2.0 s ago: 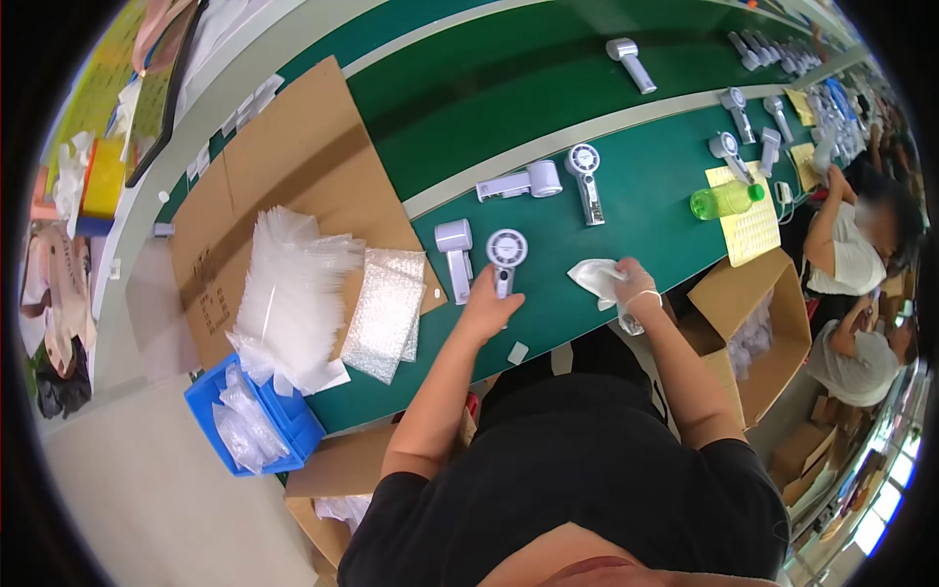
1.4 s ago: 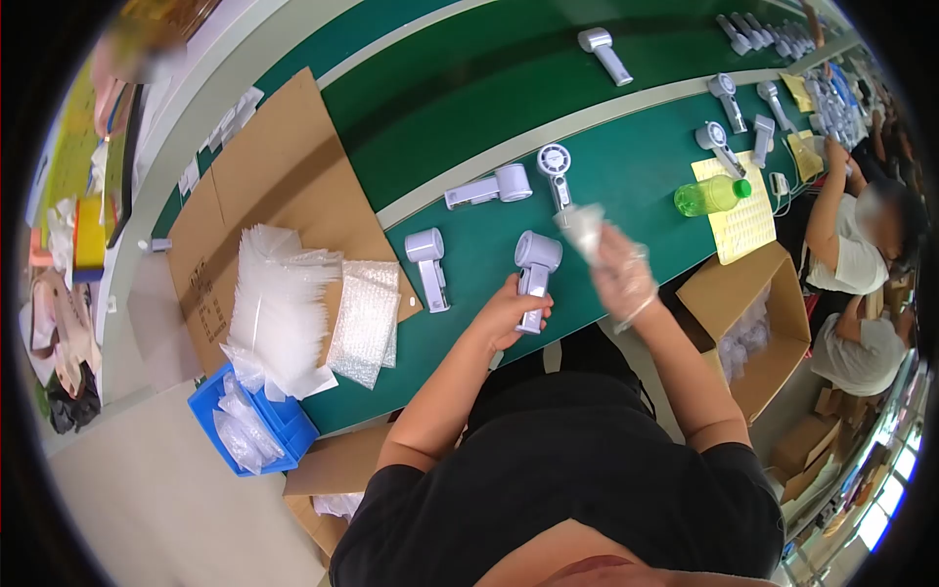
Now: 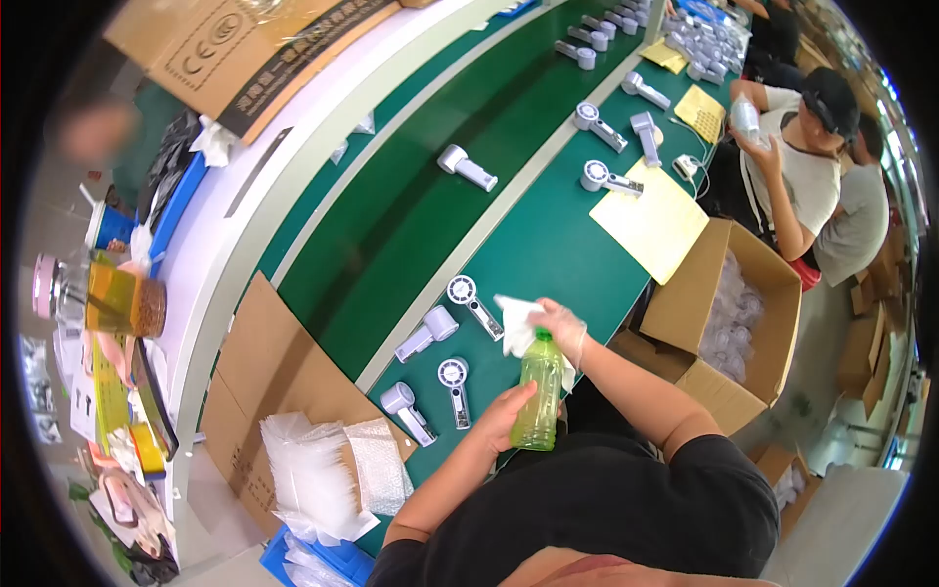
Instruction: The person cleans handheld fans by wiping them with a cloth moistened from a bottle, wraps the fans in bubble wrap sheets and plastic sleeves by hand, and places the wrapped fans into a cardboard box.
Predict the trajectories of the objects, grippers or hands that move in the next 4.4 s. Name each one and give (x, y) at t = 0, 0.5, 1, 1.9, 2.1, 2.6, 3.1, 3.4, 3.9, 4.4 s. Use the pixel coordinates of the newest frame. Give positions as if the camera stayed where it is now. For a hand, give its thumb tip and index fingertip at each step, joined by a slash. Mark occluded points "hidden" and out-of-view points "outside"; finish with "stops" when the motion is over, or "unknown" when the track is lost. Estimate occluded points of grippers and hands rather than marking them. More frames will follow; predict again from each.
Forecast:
white cleaning cloth: (518, 323) (540, 286) (566, 250) (471, 370) (484, 369) (479, 404) (433, 462) (427, 462) (479, 421) (488, 423)
green plastic bottle: (538, 390) (544, 369) (573, 324) (585, 233) stops
lavender handheld fan: (455, 387) (455, 387) (455, 387) (502, 391) (477, 376) (494, 368) (420, 420) (410, 426) (458, 378) (463, 394)
bubble wrap sleeve: (376, 468) (376, 468) (376, 468) (376, 468) (376, 468) (376, 468) (374, 479) (373, 475) (409, 452) (405, 450)
left hand: (530, 381)/(550, 385) (526, 353)/(558, 359) (540, 366)/(519, 342) (474, 450)/(477, 437) (459, 429)/(467, 426) (494, 439)/(495, 438) (352, 457)/(352, 470) (351, 477)/(350, 473) (353, 490)/(354, 485) (410, 465)/(403, 469)
right hand: (527, 318)/(523, 308) (554, 295)/(542, 285) (579, 266)/(577, 258) (482, 353)/(471, 361) (489, 341)/(471, 351) (480, 400)/(470, 392) (433, 472)/(419, 454) (425, 469)/(418, 449) (474, 425)/(472, 409) (481, 427)/(482, 414)

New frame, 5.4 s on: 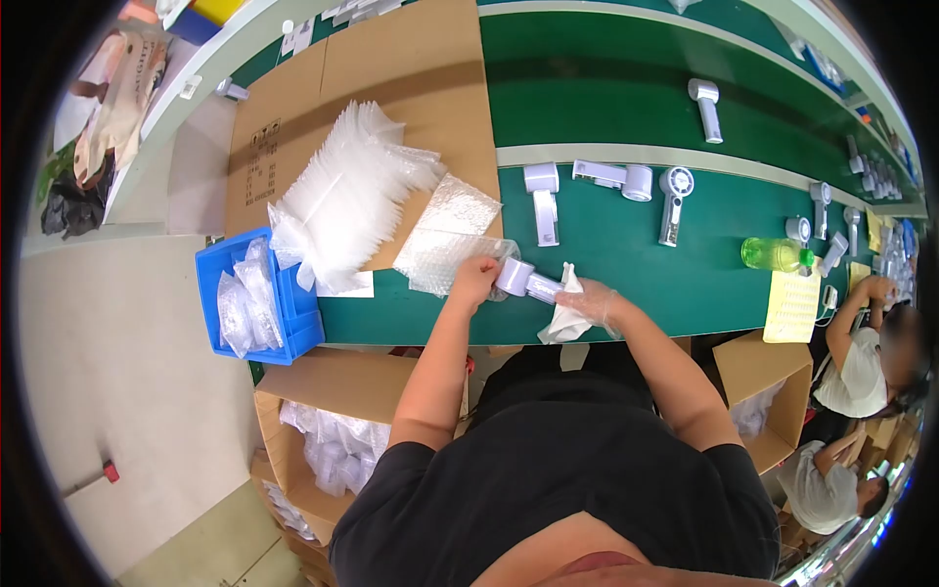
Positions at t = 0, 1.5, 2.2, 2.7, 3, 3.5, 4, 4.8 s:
white cleaning cloth: (566, 313) hidden (763, 215) (737, 251) (668, 235) (596, 274) (573, 290) (580, 283)
lavender handheld fan: (528, 282) (730, 249) (738, 246) stops
lavender handheld fan: (673, 200) (673, 200) (709, 237) (689, 237) (655, 216) (605, 220) (541, 252) (550, 249)
bubble wrap sleeve: (467, 266) (732, 241) (736, 249) stops
bubble wrap sleeve: (448, 225) (448, 225) (448, 225) (448, 225) (448, 225) (448, 225) (437, 247) (438, 251)
left hand: (495, 261)/(496, 266) (719, 297)/(721, 295) (735, 249)/(725, 247) (699, 268)/(704, 254) (663, 261)/(660, 247) (556, 250)/(560, 252) (486, 231)/(479, 237) (460, 247)/(448, 244)
right hand: (561, 300)/(565, 298) (710, 278)/(717, 268) (751, 250)/(754, 215) (741, 224)/(712, 205) (667, 231)/(655, 226) (593, 269)/(583, 263) (571, 292)/(561, 285) (578, 286)/(572, 284)

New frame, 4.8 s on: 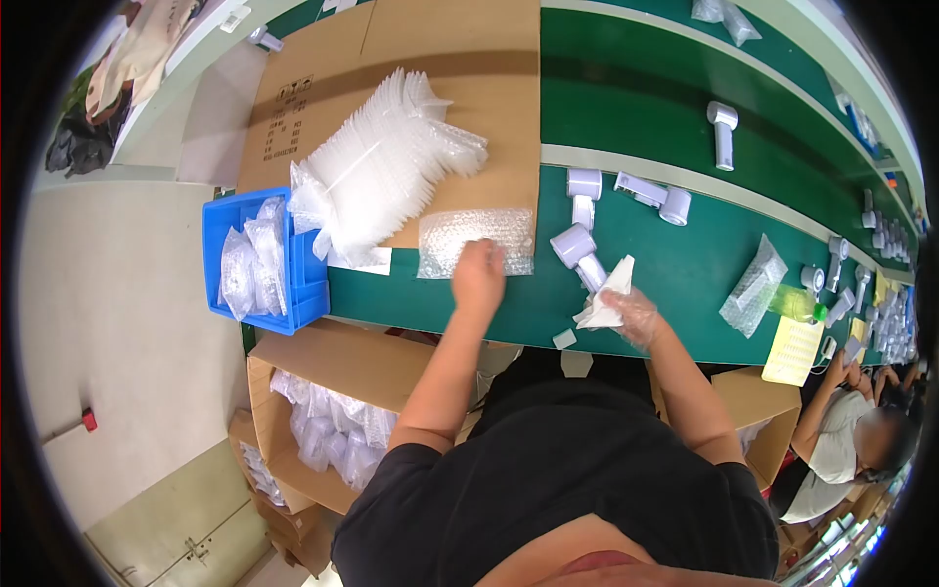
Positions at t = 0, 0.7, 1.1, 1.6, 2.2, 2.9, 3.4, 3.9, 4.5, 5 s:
white cleaning cloth: (607, 296) (572, 286) (560, 292) (543, 288) (673, 324) (729, 318) (716, 319) (753, 304) (806, 310) (808, 311)
lavender handheld fan: (581, 257) (531, 263) (522, 268) (494, 262) (618, 263) (722, 264) (702, 273) (726, 273) (757, 263) (740, 255)
bubble wrap sleeve: (475, 242) (465, 260) (460, 263) (455, 254) (596, 212) (739, 226) (721, 245) (729, 249) (760, 251) (739, 258)
left hand: (506, 245)/(493, 239) (513, 252)/(515, 250) (493, 240)/(497, 241) (505, 260)/(504, 257) (691, 295)/(696, 289) (769, 271)/(776, 242) (784, 294)/(788, 278) (802, 291)/(803, 293) (834, 272)/(836, 272) (784, 296)/(790, 276)
right hand: (606, 300)/(598, 295) (569, 290)/(569, 286) (550, 298)/(552, 290) (530, 296)/(542, 287) (670, 321)/(659, 326) (742, 318)/(733, 313) (725, 316)/(718, 318) (746, 307)/(750, 298) (811, 310)/(816, 294) (820, 310)/(830, 306)

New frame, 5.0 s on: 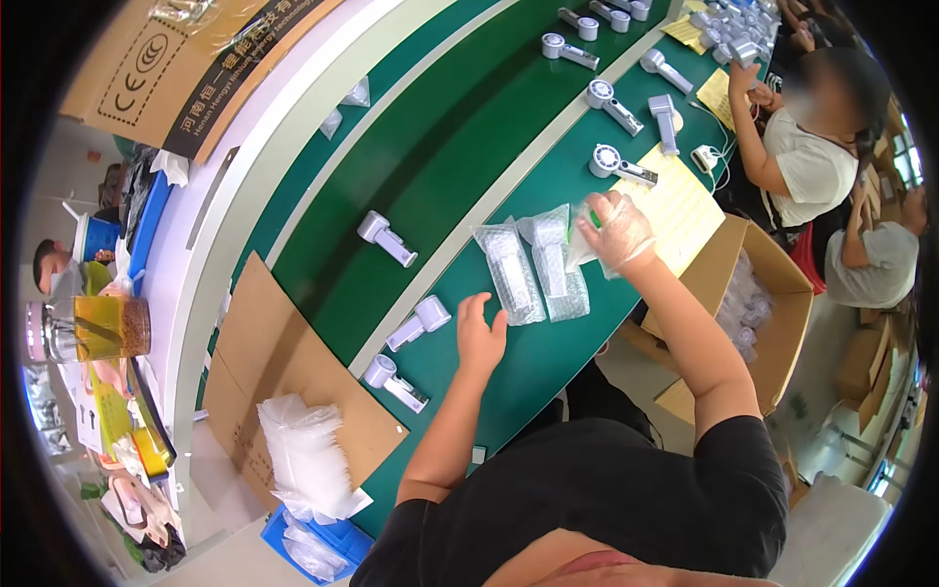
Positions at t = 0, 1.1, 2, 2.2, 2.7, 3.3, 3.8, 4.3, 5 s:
white cleaning cloth: (588, 235) (619, 243) (653, 202) (607, 222) (505, 225) (422, 341) (406, 425) (412, 457) (414, 441)
green plastic bottle: (594, 227) (613, 316) (621, 244) (618, 230) stops
lavender handheld fan: (384, 236) (384, 236) (384, 236) (370, 246) (444, 284) (444, 350) (424, 373) (410, 414) (395, 408)
left hand: (505, 312)/(489, 294) (602, 304)/(636, 321) (464, 232)/(445, 233) (399, 243)/(372, 256) (437, 348)/(435, 325) (418, 420)/(436, 395) (424, 420)/(441, 424) (297, 485)/(295, 488) (403, 449)/(396, 447)
right hand: (600, 212)/(604, 192) (646, 218)/(628, 217) (665, 199)/(662, 195) (632, 213)/(632, 206) (534, 249)/(522, 223) (436, 320)/(415, 332) (400, 434)/(396, 419) (401, 458)/(401, 452) (389, 449)/(398, 429)

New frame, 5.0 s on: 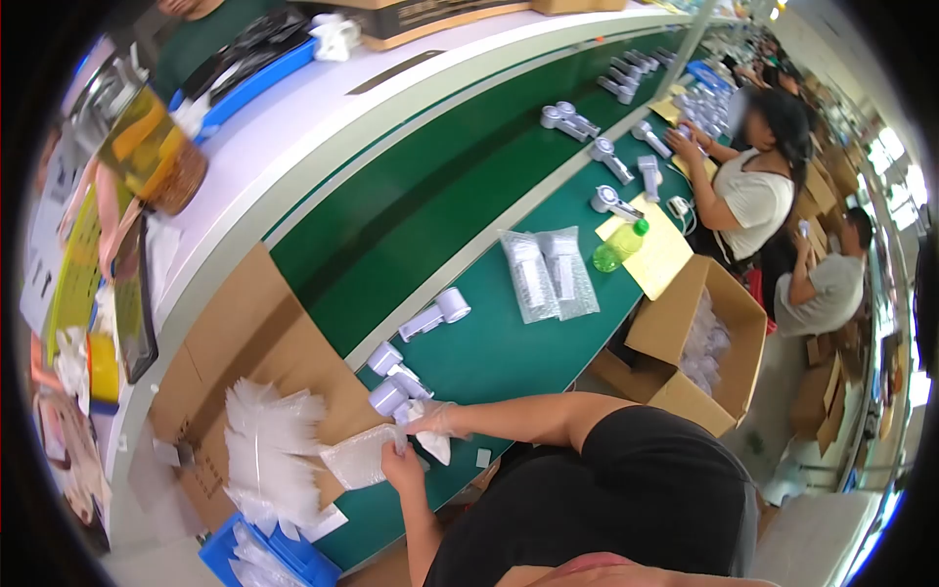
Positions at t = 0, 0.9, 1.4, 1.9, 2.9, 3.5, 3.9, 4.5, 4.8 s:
white cleaning cloth: (428, 429) (491, 405) (489, 408) (480, 414) (565, 360) (600, 288) (629, 165) (603, 121) (573, 197)
lavender handheld fan: (398, 402) (458, 418) (460, 426) (451, 421) (517, 338) (504, 291) stops
lavender handheld fan: (615, 204) (615, 204) (615, 204) (615, 204) (615, 204) (615, 204) (606, 200) (582, 173) (525, 258)
bubble wrap sleeve: (364, 456) (384, 448) (386, 447) (383, 447) (509, 313) (514, 276) (504, 292) stops
bubble wrap sleeve: (359, 459) (385, 450) stops
left hand: (407, 445)/(399, 443) (409, 425)/(404, 431) (405, 430)/(405, 432) (401, 425)/(401, 426) (540, 339)/(541, 337) (552, 306)/(550, 299) (532, 318)/(525, 307) (622, 198)/(586, 163) (589, 263)/(565, 241)
right hand: (403, 433)/(408, 418) (476, 415)/(468, 406) (475, 418)/(477, 413) (459, 422)/(471, 418) (550, 348)/(543, 351) (619, 271)/(595, 284) (626, 182)/(622, 160) (607, 117)/(610, 105) (577, 192)/(568, 169)

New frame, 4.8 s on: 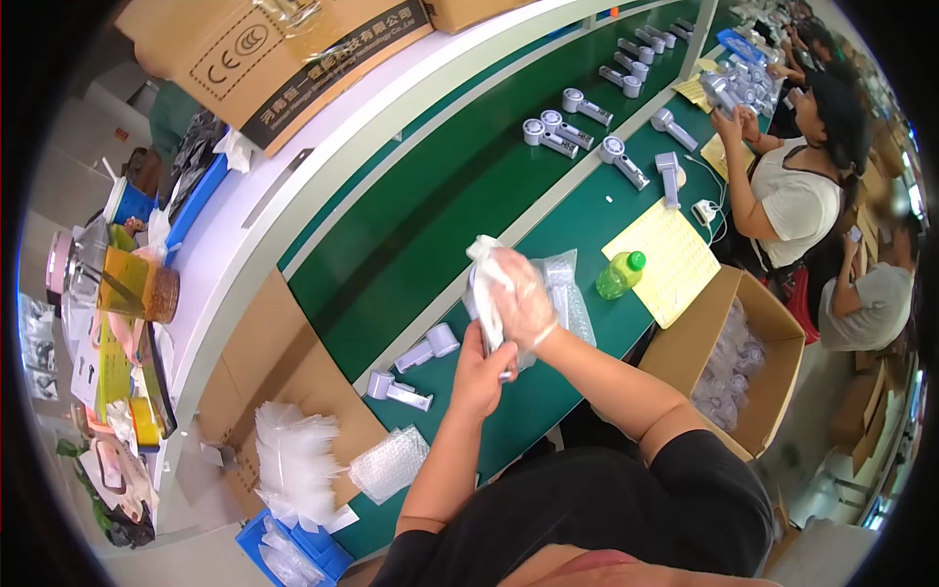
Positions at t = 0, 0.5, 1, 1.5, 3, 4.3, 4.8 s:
white cleaning cloth: (487, 286) (431, 367) (417, 433) (444, 440) (445, 465) (539, 147) (509, 150)
lavender handheld fan: (494, 308) (461, 385) (449, 389) (432, 413) (424, 441) (540, 319) (540, 319)
lavender handheld fan: (546, 136) (546, 136) (546, 136) (546, 136) (546, 136) (524, 152) (521, 145)
bubble wrap sleeve: (389, 464) (389, 464) (389, 464) (389, 461) (404, 436) (538, 315) (538, 315)
left hand: (514, 355)/(498, 321) (442, 470)/(444, 419) (445, 453)/(457, 456) (399, 461)/(385, 464) (387, 449)/(389, 445) (472, 379)/(460, 367) (460, 344)/(456, 338)
right hand: (493, 279)/(483, 249) (429, 349)/(408, 362) (402, 435)/(406, 434) (434, 439)/(442, 436) (444, 470)/(458, 451) (535, 150)/(550, 131) (521, 135)/(532, 141)

